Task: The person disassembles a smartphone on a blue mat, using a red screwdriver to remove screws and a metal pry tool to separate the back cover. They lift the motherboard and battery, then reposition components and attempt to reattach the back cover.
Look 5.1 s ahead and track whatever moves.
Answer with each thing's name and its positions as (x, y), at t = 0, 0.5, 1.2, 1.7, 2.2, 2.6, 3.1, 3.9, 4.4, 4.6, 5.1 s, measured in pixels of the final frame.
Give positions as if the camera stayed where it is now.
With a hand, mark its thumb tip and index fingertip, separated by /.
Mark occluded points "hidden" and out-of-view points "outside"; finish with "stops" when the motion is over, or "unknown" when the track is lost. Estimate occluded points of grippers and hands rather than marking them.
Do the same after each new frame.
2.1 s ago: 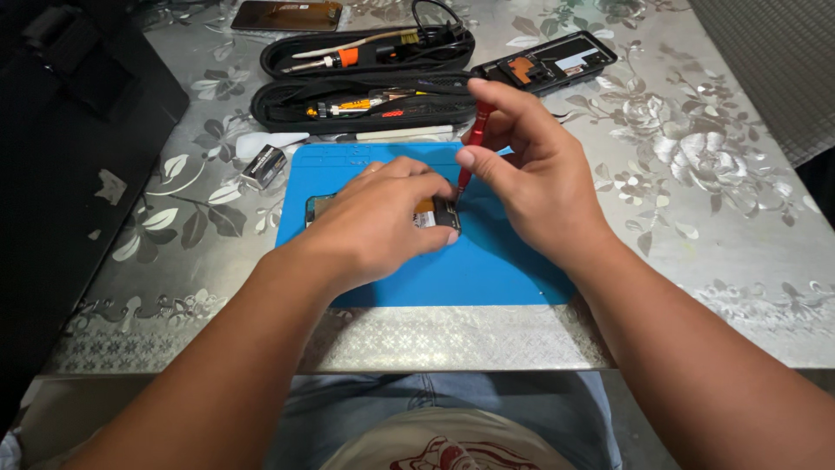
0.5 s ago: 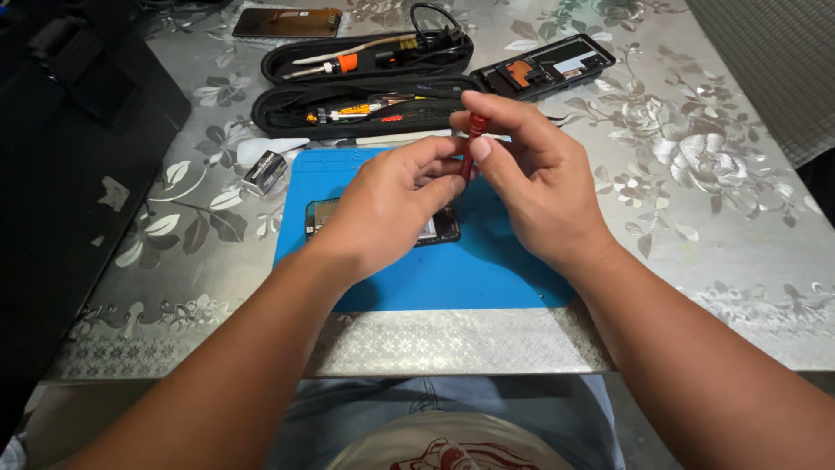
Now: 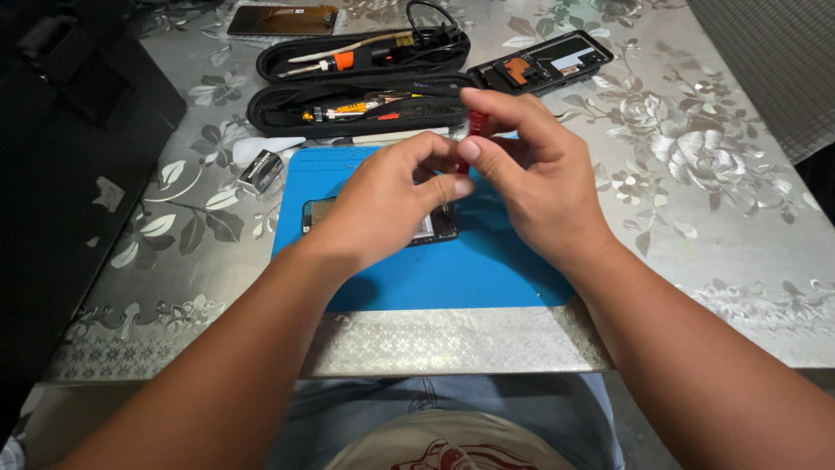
red screwdriver: (467, 150) (466, 150) (465, 151) (470, 145) (491, 139) (504, 134) (507, 134) (491, 137) (461, 161) (458, 163) (443, 183)
left hand: (469, 188)/(466, 168) (464, 181)/(458, 173) (475, 195)/(458, 168) (451, 216)/(442, 212) (453, 206)/(445, 209) (451, 212)/(437, 209) (365, 131)/(352, 120) (410, 183)/(399, 162) (427, 247)/(423, 189) stops
right hand: (470, 151)/(468, 101) (472, 149)/(464, 96) (459, 154)/(459, 108) (474, 139)/(477, 76) (506, 118)/(514, 70) (524, 109)/(536, 74) (521, 109)/(535, 73) (496, 126)/(515, 64) (462, 159)/(464, 97) (457, 164)/(460, 101) (437, 191)/(427, 139)

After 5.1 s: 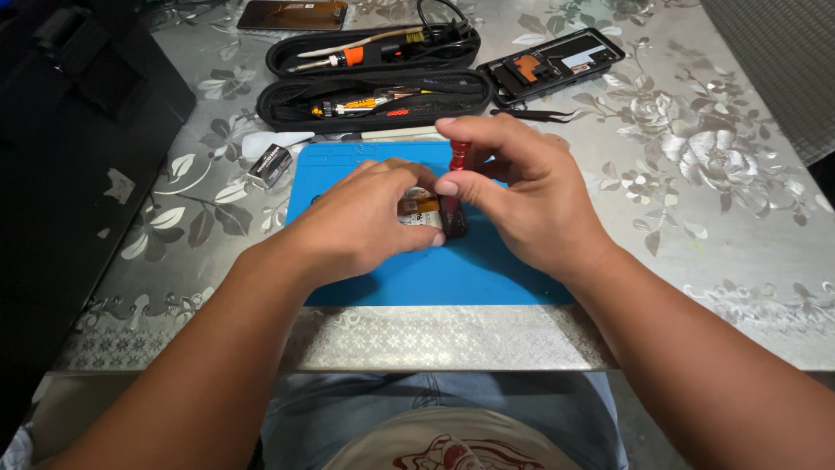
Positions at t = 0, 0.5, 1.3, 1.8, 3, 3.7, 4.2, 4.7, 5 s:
red screwdriver: (454, 178) (455, 181) (451, 171) (454, 172) (456, 173) (494, 136) (502, 138) (499, 134) (484, 146)
left hand: (436, 244)/(429, 185) (439, 235)/(437, 207) (462, 211)/(473, 185) (463, 224)/(447, 196) (444, 240)/(431, 233) (421, 208)/(408, 202) (356, 137)/(347, 122) (381, 143)/(376, 128) (450, 215)/(442, 186)
right hand: (447, 185)/(438, 133) (450, 182)/(441, 129) (455, 174)/(437, 116) (451, 172)/(443, 116) (453, 176)/(447, 104) (501, 119)/(510, 62) (507, 116)/(522, 62) (490, 133)/(511, 69) (477, 140)/(492, 68)

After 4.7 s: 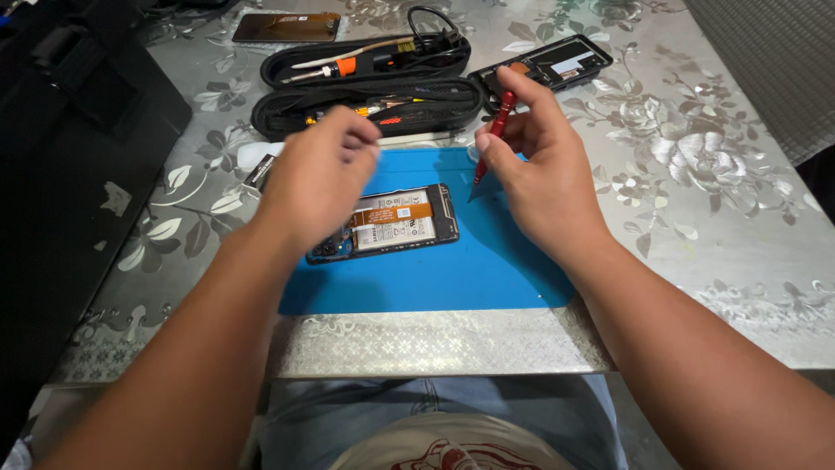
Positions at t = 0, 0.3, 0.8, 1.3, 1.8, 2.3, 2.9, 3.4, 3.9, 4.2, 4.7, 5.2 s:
red screwdriver: (491, 142) (476, 154) (467, 166) (455, 179) (459, 177) (453, 185) (459, 183) (460, 181) (457, 180) (456, 178) (474, 158) (499, 142)
left hand: (376, 153)/(371, 138) (445, 221)/(436, 193) (447, 230)/(449, 213) (446, 229)/(444, 216) (453, 213)/(467, 192) (457, 225)/(458, 212) (468, 218)/(470, 212) (457, 244)/(446, 220) (450, 242)/(444, 229) (451, 243)/(441, 235) (454, 241)/(441, 240) (408, 182)/(399, 171)
right hand: (481, 142)/(500, 80) (469, 148)/(481, 80) (458, 171)/(458, 96) (458, 176)/(439, 124) (464, 170)/(450, 129) (451, 195)/(435, 147) (458, 185)/(440, 139) (460, 179)/(441, 132) (454, 177)/(439, 124) (454, 179)/(438, 123) (481, 144)/(476, 87) (497, 135)/(509, 124)

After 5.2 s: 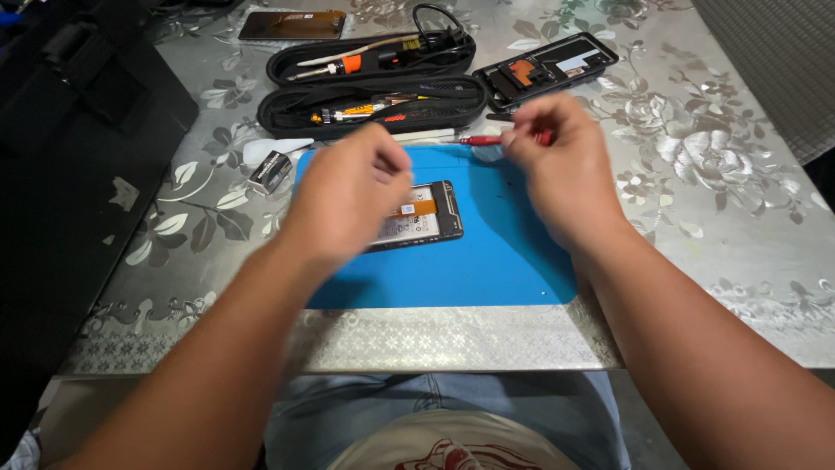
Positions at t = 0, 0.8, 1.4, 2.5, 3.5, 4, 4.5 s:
red screwdriver: (502, 140) (472, 169) (470, 172) (459, 179) (465, 184) (469, 196) (461, 198)
thin metal pry pick: hidden hidden hidden (551, 151) (549, 145) (548, 143) (538, 134)
left hand: (410, 180)/(401, 169) (349, 151)/(345, 127) (419, 191)/(427, 199) (430, 201)/(432, 215) (421, 201)/(432, 213) (413, 190)/(425, 183) (448, 193)/(454, 178)
right hand: (500, 132)/(512, 121) (484, 176)/(478, 163) (483, 176)/(478, 162) (469, 200)/(457, 185) (479, 179)/(470, 165) (544, 151)/(538, 131) (510, 130)/(504, 112)

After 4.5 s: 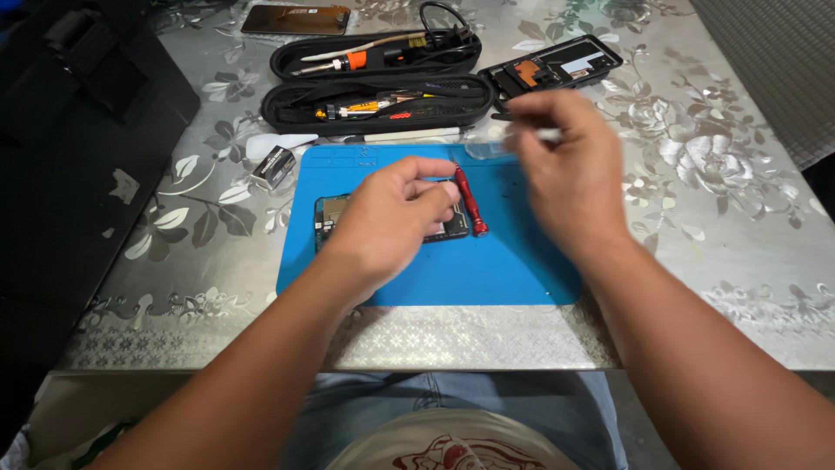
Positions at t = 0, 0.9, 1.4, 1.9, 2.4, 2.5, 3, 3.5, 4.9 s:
red screwdriver: (468, 197) (490, 188) (528, 154) stops
thin metal pry pick: (548, 134) (436, 182) (441, 192) (439, 202) hidden hidden hidden hidden hidden
left hand: (456, 192)/(461, 176) (433, 196)/(428, 167) (440, 188)/(445, 178) (439, 215)/(433, 201) (438, 211)/(437, 193) (434, 218)/(434, 198) (438, 214)/(439, 196) (450, 201)/(449, 187) (443, 204)/(442, 201)
right hand: (519, 130)/(514, 111) (508, 221)/(495, 207) (482, 232)/(468, 216) (481, 232)/(472, 215) (483, 230)/(470, 214) (483, 231)/(473, 216) (484, 232)/(473, 216) (482, 228)/(475, 195) (506, 200)/(499, 181)

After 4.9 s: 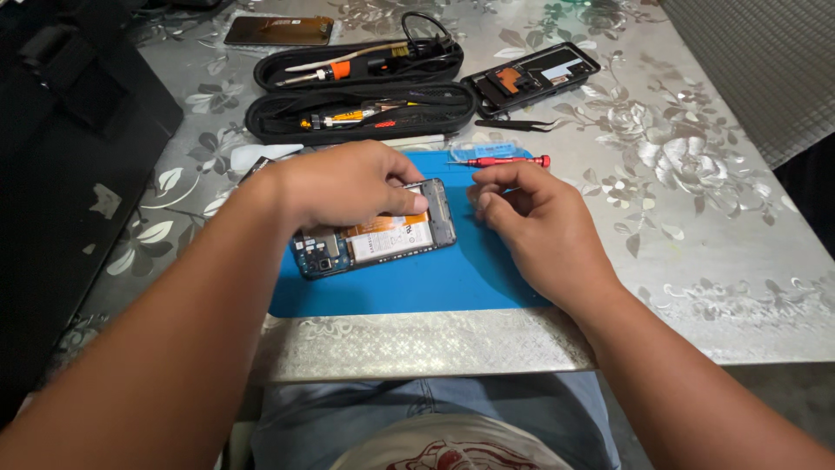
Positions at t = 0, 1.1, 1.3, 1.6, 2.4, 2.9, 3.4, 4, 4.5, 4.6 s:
opened smartphone with exposed battery: (374, 231) (402, 240) (403, 239) (398, 236) (400, 235) (399, 234) (400, 236) (401, 237) (409, 220) (410, 210)
thin metal pry pick: hidden (491, 184) (485, 185) (472, 171) (474, 175) (470, 177) (467, 174) (472, 173) (489, 162) (491, 157)
left hand: (422, 207)/(422, 204) (428, 199)/(436, 181) (423, 192)/(435, 179) (410, 182)/(432, 174) (413, 182)/(432, 167) (416, 183)/(433, 171) (413, 180)/(435, 173) (416, 181)/(440, 178) (419, 173)/(432, 125) (417, 174)/(429, 119)
right hand: (484, 202)/(476, 183) (492, 180)/(490, 167) (487, 182)/(486, 175) (472, 168)/(474, 159) (474, 171)/(480, 161) (476, 172)/(470, 165) (475, 168)/(467, 161) (477, 168)/(474, 162) (491, 158)/(497, 145) (496, 155)/(502, 142)

